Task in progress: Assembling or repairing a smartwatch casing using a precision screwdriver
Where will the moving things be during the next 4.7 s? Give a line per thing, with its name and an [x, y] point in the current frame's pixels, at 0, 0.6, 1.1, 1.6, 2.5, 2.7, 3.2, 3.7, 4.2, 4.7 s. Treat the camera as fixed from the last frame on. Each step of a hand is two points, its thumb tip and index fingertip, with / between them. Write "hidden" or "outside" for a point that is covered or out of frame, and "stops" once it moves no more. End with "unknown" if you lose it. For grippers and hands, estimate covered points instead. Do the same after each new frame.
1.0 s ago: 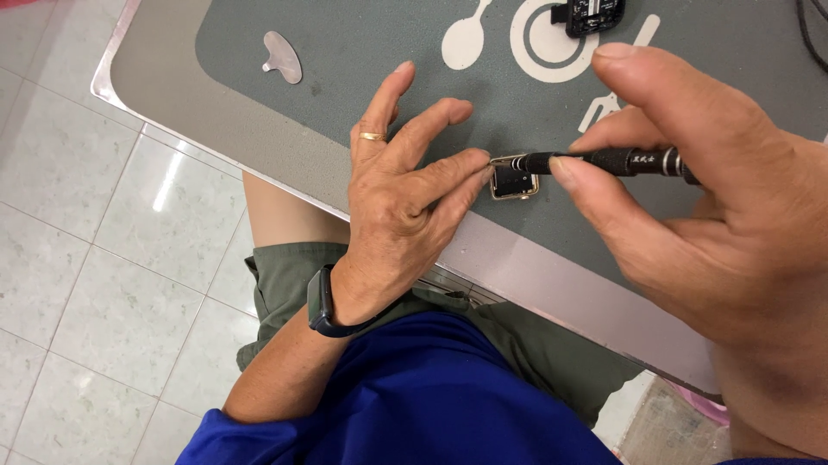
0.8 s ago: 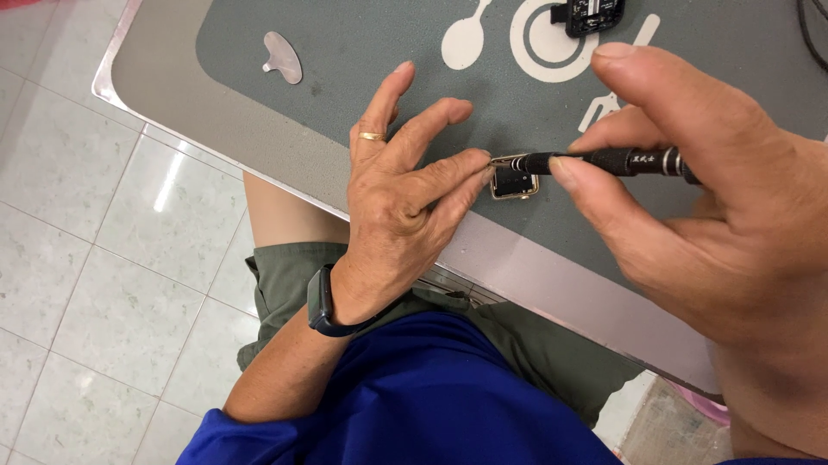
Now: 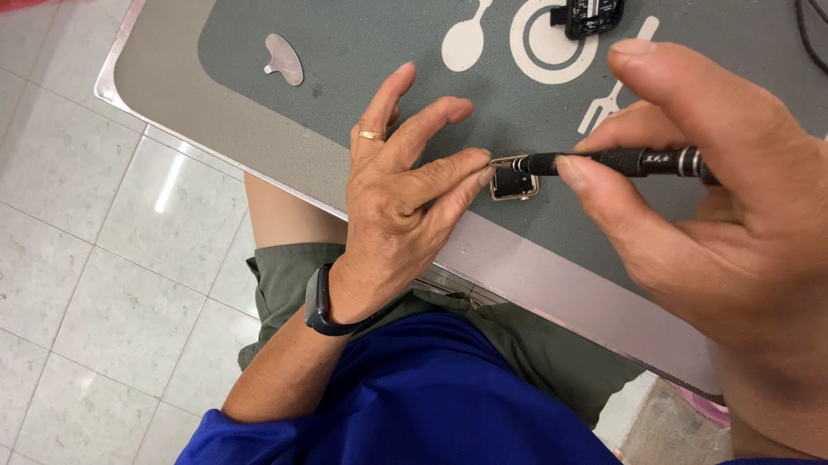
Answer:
black precision screwdriver: [608, 163] [627, 147] [610, 162] [599, 164] [580, 167] [576, 167] [577, 166] [572, 168] [575, 169] [615, 151]
left hand: [486, 167]/[492, 162] [481, 170]/[492, 166] [485, 164]/[487, 167] [514, 199]/[492, 133] [515, 193]/[500, 152] [516, 193]/[500, 153] [518, 193]/[501, 153] [518, 191]/[501, 153] [518, 191]/[500, 153] [510, 183]/[499, 163]
right hand: [567, 150]/[634, 60] [589, 148]/[659, 27] [580, 160]/[635, 58] [575, 159]/[600, 82] [571, 146]/[562, 103] [566, 139]/[550, 101] [565, 140]/[550, 102] [565, 141]/[544, 100] [559, 145]/[550, 95] [574, 146]/[620, 48]

